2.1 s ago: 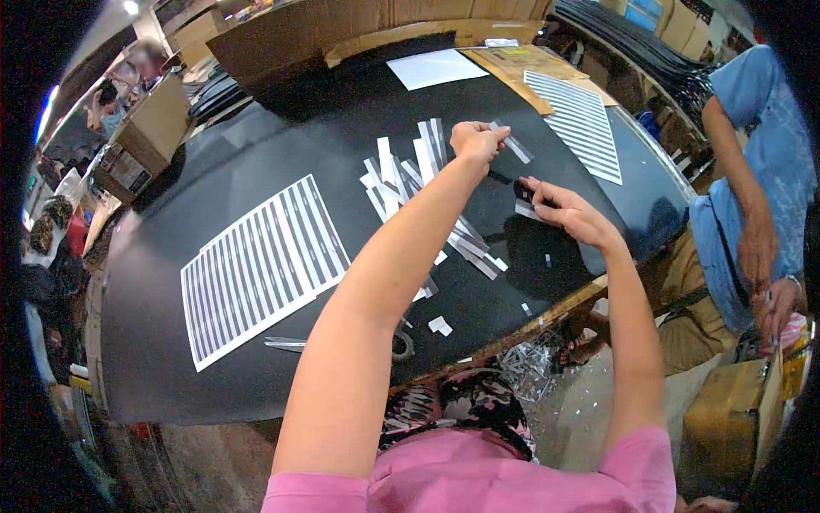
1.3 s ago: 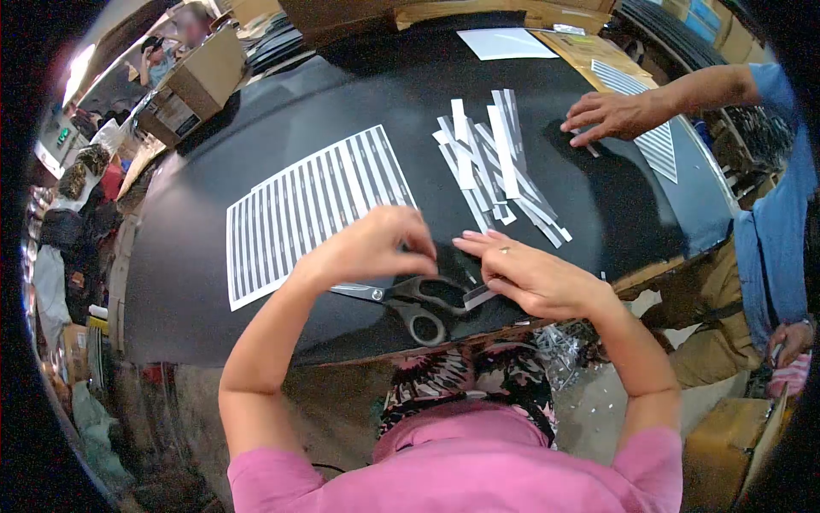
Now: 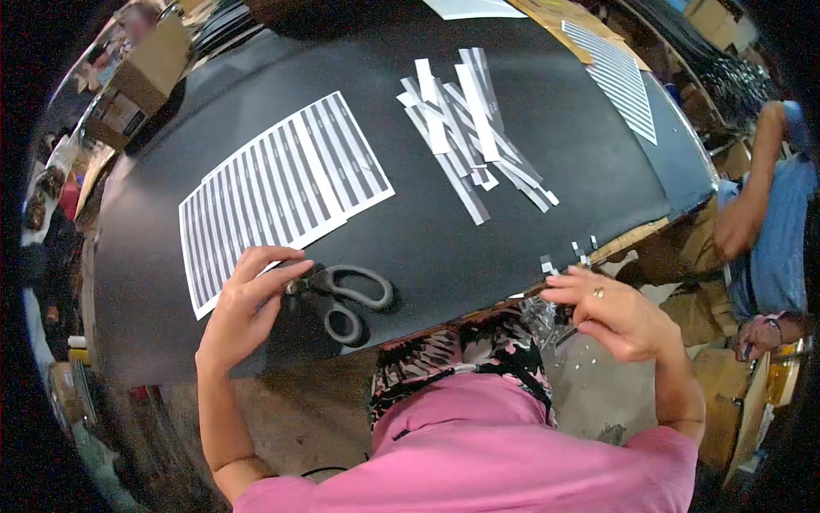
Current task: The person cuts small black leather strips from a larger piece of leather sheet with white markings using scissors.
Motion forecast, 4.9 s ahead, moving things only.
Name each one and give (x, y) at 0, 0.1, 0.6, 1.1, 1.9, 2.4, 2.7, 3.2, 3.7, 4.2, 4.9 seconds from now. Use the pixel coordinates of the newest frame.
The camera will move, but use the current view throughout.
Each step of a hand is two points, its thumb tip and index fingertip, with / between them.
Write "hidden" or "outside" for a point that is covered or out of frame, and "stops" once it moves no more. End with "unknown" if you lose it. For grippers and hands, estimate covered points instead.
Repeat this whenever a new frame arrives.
short gray-and-white strip: (564, 337) (572, 316) (595, 316) (597, 166) (598, 174) stops
pile of long marked strips: (466, 131) (466, 131) (466, 131) (466, 131) (468, 127) (462, 124) (464, 126) (457, 126) (445, 126) (448, 131) (449, 132)
left hand: (276, 296)/(307, 265) (288, 284)/(326, 253) (524, 325)/(551, 253) (549, 346)/(586, 292) (448, 161)/(458, 130) (446, 163)/(452, 130) (440, 163)/(448, 130) (408, 141)/(428, 108) (405, 149)/(425, 135) stops
right hand: (582, 329)/(583, 326) (585, 303)/(588, 301) (604, 311)/(608, 308) (608, 163)/(607, 156) (463, 107)/(489, 79) (466, 112)/(484, 106) (482, 124)/(496, 113) (472, 118)/(483, 109) (486, 190)/(484, 156) (480, 218)/(483, 175) (544, 213)/(554, 195)

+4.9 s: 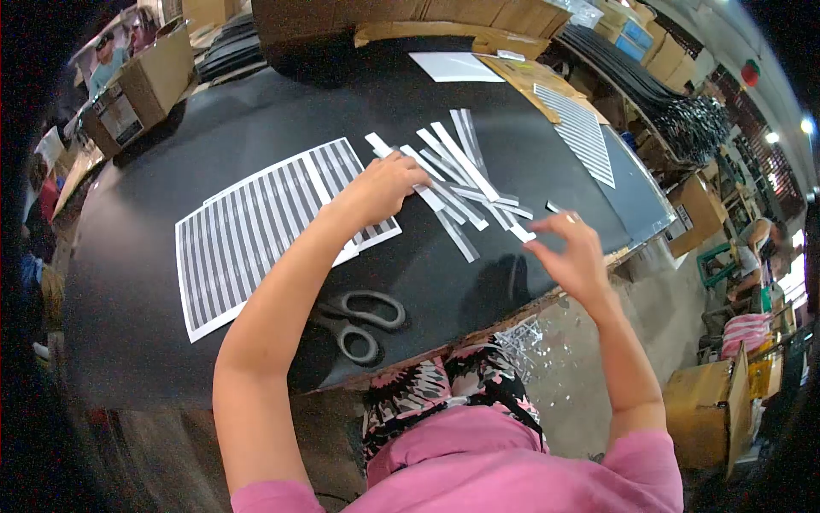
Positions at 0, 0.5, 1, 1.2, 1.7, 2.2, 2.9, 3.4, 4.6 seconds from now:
bundle of long marked strips: hidden hidden (475, 219) (445, 239) (478, 263) (449, 269) (445, 271) (456, 240) (461, 266)
left hand: (408, 193)/(424, 185) (408, 193)/(424, 185) (388, 132)/(394, 119) (437, 205)/(442, 190) (448, 269)/(447, 247) (424, 272)/(423, 252) (417, 274)/(420, 256) (429, 249)/(437, 236) (430, 264)/(446, 253)
right hand: (530, 244)/(537, 230) (482, 198)/(498, 197) (511, 247)/(515, 241) (510, 273)/(515, 268) (517, 286)/(525, 277) (451, 202)/(466, 183) (474, 196)/(481, 190) (521, 282)/(520, 275) (497, 202)/(503, 194)

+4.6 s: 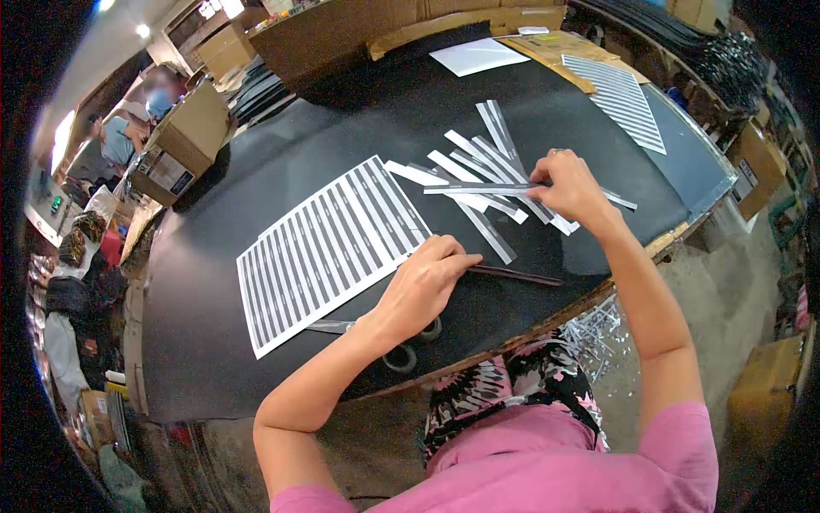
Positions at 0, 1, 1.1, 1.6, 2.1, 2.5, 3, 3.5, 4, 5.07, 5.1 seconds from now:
left hand: (461, 272)/(476, 259) (463, 276)/(479, 257) (464, 275)/(475, 260) (467, 276)/(472, 268) (473, 283)/(488, 263) (463, 283)/(483, 263) (463, 284)/(481, 269) (471, 278)/(481, 267) (474, 280)/(492, 257) (478, 286)/(502, 261) (478, 285)/(504, 261)
right hand: (533, 193)/(538, 184) (558, 207)/(565, 198) (562, 208)/(570, 200) (545, 282)/(553, 274) (480, 207)/(486, 191) (463, 200)/(473, 189) (542, 229)/(541, 222) (559, 252)/(561, 248) (570, 278)/(561, 273) (553, 292)/(545, 272) (552, 291)/(542, 268)

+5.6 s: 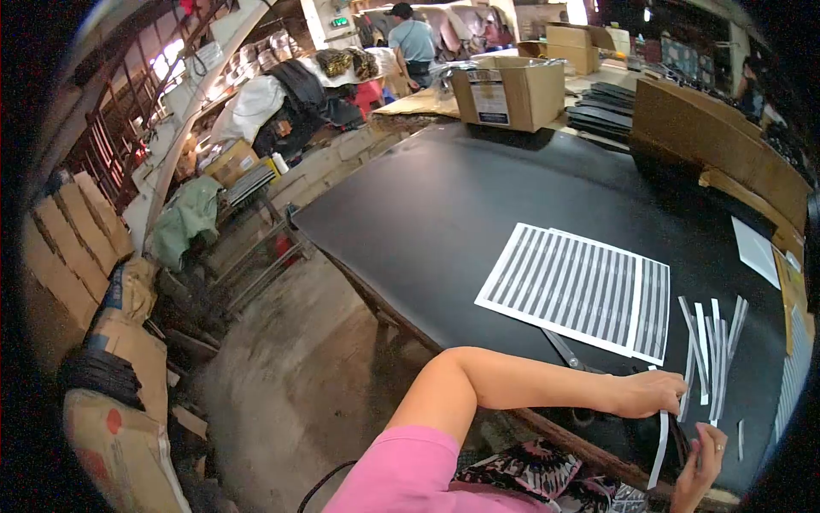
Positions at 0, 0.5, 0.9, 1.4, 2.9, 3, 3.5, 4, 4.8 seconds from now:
bundle of long marked strips: (676, 433) (663, 422) (677, 415) (678, 414) (684, 425) (684, 425) (686, 424) (684, 421) (677, 424)
left hand: (662, 416)/(666, 416) (663, 413)/(668, 414) (668, 406)/(672, 405) (668, 409)/(673, 411) (667, 412)/(689, 413) (668, 413)/(688, 413) (668, 412)/(687, 411) (668, 412)/(686, 411) (663, 415)/(683, 419)
right hand: (698, 442)/(701, 425) (673, 437)/(680, 427) (734, 438)/(737, 430) (680, 431)/(682, 426) (738, 455)/(744, 435) (737, 463)/(743, 439) (735, 456)/(737, 427) (727, 443)/(734, 420) (689, 444)/(693, 434)

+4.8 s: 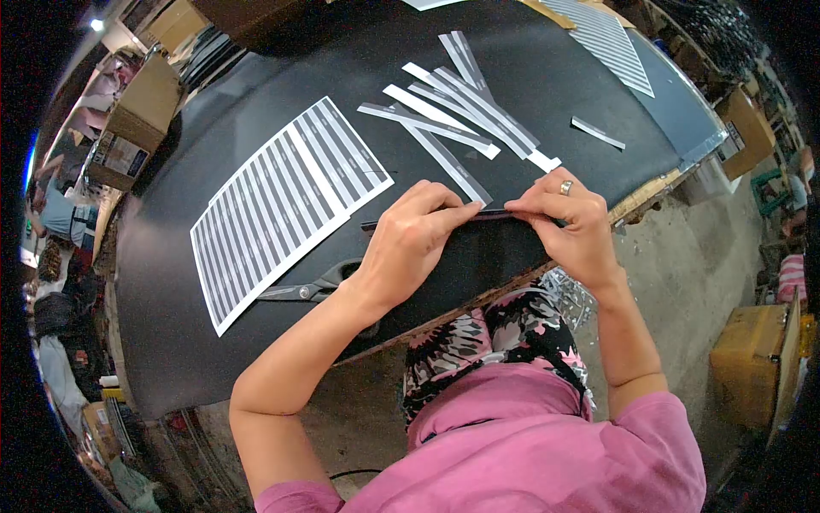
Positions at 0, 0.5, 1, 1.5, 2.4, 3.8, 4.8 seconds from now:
short gray-and-white strip: (598, 132) (598, 132) (597, 131) (597, 130) (505, 209) hidden hidden
left hand: (451, 225)/(480, 206) (452, 224)/(478, 203) (455, 221)/(478, 204) (454, 220)/(477, 203) (449, 226)/(482, 202) (446, 227)/(491, 208) (491, 245)/(507, 192)
right hand: (527, 213)/(516, 204) (534, 209)/(524, 196) (620, 135)/(624, 115) (614, 141)/(620, 131) (529, 219)/(534, 212) (530, 213)/(535, 208) (534, 212)/(536, 167)

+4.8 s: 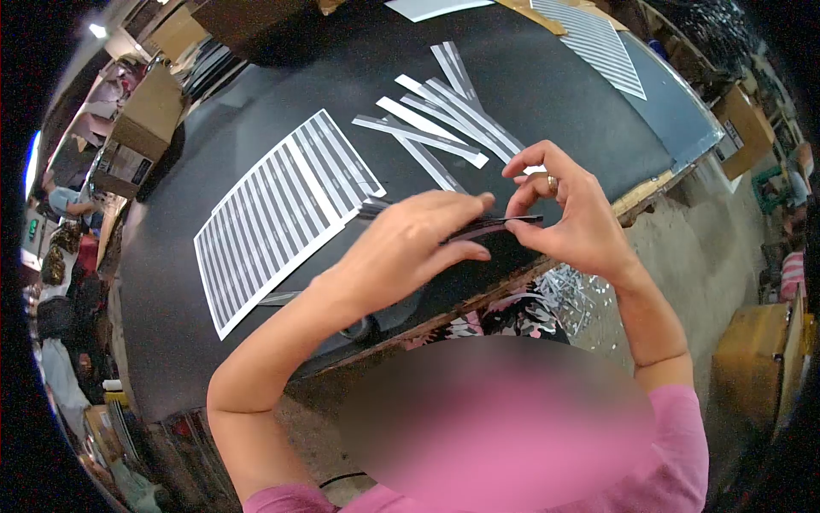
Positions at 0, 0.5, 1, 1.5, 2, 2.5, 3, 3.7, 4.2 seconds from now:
black-handled scissors: (290, 298) (290, 298) (305, 306) (529, 349) (615, 316) (614, 302) (610, 306) (610, 308) (627, 314)
bundle of long marked strips: (471, 230) (468, 207) (337, 171) (419, 248) (528, 279) (522, 284) (520, 287) (521, 288) (526, 309)
left hand: (475, 251)/(489, 200) (473, 214)/(481, 200) (355, 136)/(365, 124) (452, 219)/(457, 213) (566, 263)/(560, 260) (563, 272)/(559, 266) (561, 273)/(555, 268) (561, 276)/(557, 269) (570, 304)/(568, 298)
right hand: (517, 219)/(516, 175) (511, 203)/(512, 164) (345, 323)/(326, 285) (569, 375)/(559, 326) (587, 366)/(597, 320) (596, 353)/(590, 306) (591, 359)/(591, 307) (588, 362)/(592, 307) (588, 358)/(598, 324)

